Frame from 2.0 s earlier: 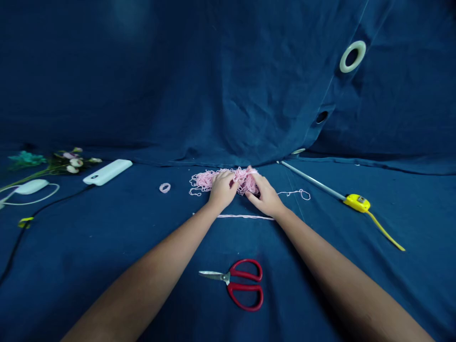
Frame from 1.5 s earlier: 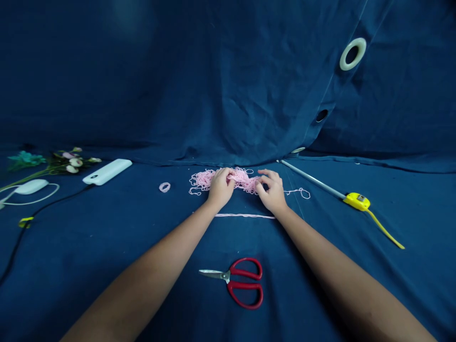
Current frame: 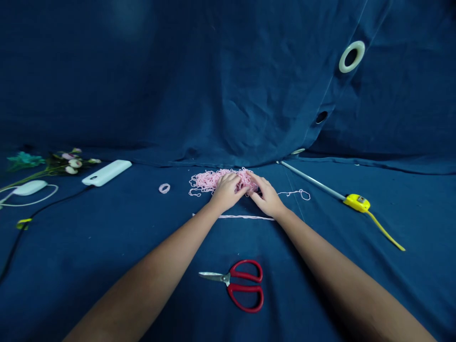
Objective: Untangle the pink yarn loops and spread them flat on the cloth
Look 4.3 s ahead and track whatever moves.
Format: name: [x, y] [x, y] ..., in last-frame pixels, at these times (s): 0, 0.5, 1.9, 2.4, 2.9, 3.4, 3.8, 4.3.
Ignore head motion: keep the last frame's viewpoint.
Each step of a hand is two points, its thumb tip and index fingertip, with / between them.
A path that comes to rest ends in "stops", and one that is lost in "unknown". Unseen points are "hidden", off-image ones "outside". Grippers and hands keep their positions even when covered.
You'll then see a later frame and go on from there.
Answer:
left hand: [247, 186]/[243, 187] [233, 175]/[233, 179] [240, 185]/[237, 185] [237, 184]/[234, 177] [240, 185]/[237, 190] [244, 186]/[247, 175] [237, 183]/[236, 169] [240, 184]/[238, 177]
right hand: [250, 192]/[246, 173] [259, 185]/[254, 173] [251, 192]/[246, 187] [261, 184]/[262, 164] [250, 191]/[247, 182] [248, 193]/[244, 173] [255, 187]/[256, 163] [254, 187]/[251, 180]

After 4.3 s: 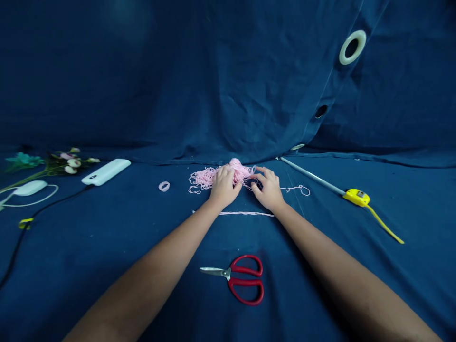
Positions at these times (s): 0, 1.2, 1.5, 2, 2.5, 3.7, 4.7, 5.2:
left hand: [239, 180]/[238, 174] [239, 182]/[239, 181] [240, 183]/[240, 182] [245, 186]/[248, 172] [239, 175]/[241, 178] [235, 177]/[236, 170] [246, 188]/[250, 174] [243, 185]/[244, 175]
right hand: [254, 183]/[250, 176] [258, 183]/[255, 167] [258, 183]/[257, 184] [251, 188]/[246, 170] [250, 190]/[242, 182] [259, 180]/[256, 177] [249, 187]/[247, 174] [257, 179]/[266, 160]

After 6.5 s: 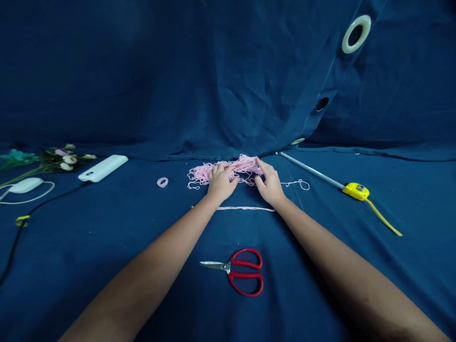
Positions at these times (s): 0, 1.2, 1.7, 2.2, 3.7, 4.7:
left hand: [237, 176]/[237, 168] [240, 176]/[237, 165] [233, 175]/[235, 173] [234, 175]/[233, 174] [243, 180]/[246, 166] [244, 182]/[250, 174]
right hand: [258, 177]/[256, 158] [255, 177]/[252, 161] [249, 182]/[243, 172] [255, 177]/[253, 172] [247, 183]/[246, 162] [248, 183]/[242, 178]

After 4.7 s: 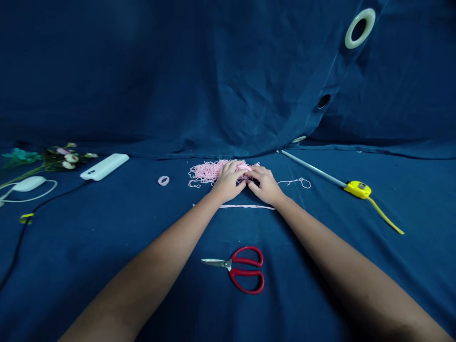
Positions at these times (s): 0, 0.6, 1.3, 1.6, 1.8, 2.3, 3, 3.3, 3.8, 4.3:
left hand: [245, 181]/[251, 173] [239, 173]/[239, 171] [239, 169]/[239, 169] [228, 163]/[228, 164] [234, 167]/[235, 168] [238, 170]/[237, 174] [242, 174]/[241, 173] [236, 170]/[236, 170] [234, 172]/[236, 162] [232, 166]/[233, 169]
right hand: [249, 182]/[243, 176] [253, 178]/[251, 176] [249, 183]/[241, 169] [263, 172]/[262, 162] [254, 177]/[250, 175] [251, 179]/[246, 168] [248, 184]/[243, 180] [254, 177]/[249, 166] [257, 174]/[255, 177] [260, 173]/[253, 167]

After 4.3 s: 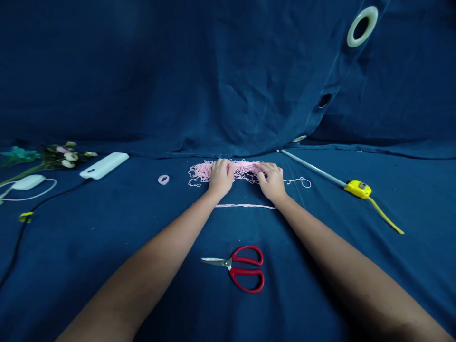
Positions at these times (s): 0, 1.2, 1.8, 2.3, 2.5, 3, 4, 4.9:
left hand: [231, 165]/[233, 168] [245, 178]/[245, 177] [237, 174]/[240, 172] [240, 177]/[241, 170] [237, 174]/[237, 165] [244, 180]/[249, 165] [242, 177]/[244, 167] [244, 174]/[246, 159]
right hand: [260, 172]/[253, 166] [251, 177]/[248, 177] [257, 174]/[252, 173] [250, 179]/[241, 167] [258, 173]/[251, 160] [248, 181]/[246, 166] [254, 177]/[248, 172] [254, 175]/[252, 171]

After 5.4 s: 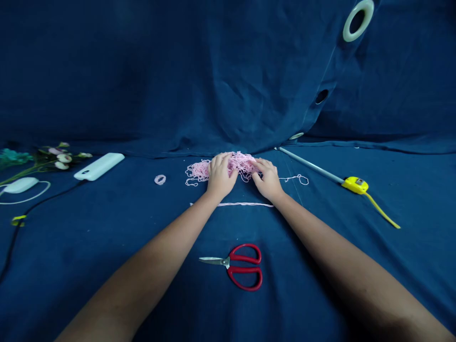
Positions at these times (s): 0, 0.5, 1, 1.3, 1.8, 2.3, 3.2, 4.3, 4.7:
left hand: [234, 168]/[234, 155] [242, 176]/[247, 168] [240, 170]/[240, 171] [239, 171]/[239, 171] [247, 177]/[250, 168] [244, 178]/[249, 167] [239, 172]/[243, 156] [238, 173]/[239, 162] [239, 174]/[239, 156]
right hand: [254, 171]/[248, 162] [251, 173]/[246, 168] [252, 173]/[245, 169] [259, 170]/[256, 158] [251, 175]/[254, 148] [255, 171]/[254, 170] [262, 168]/[261, 152] [259, 168]/[253, 165] [253, 173]/[252, 158]

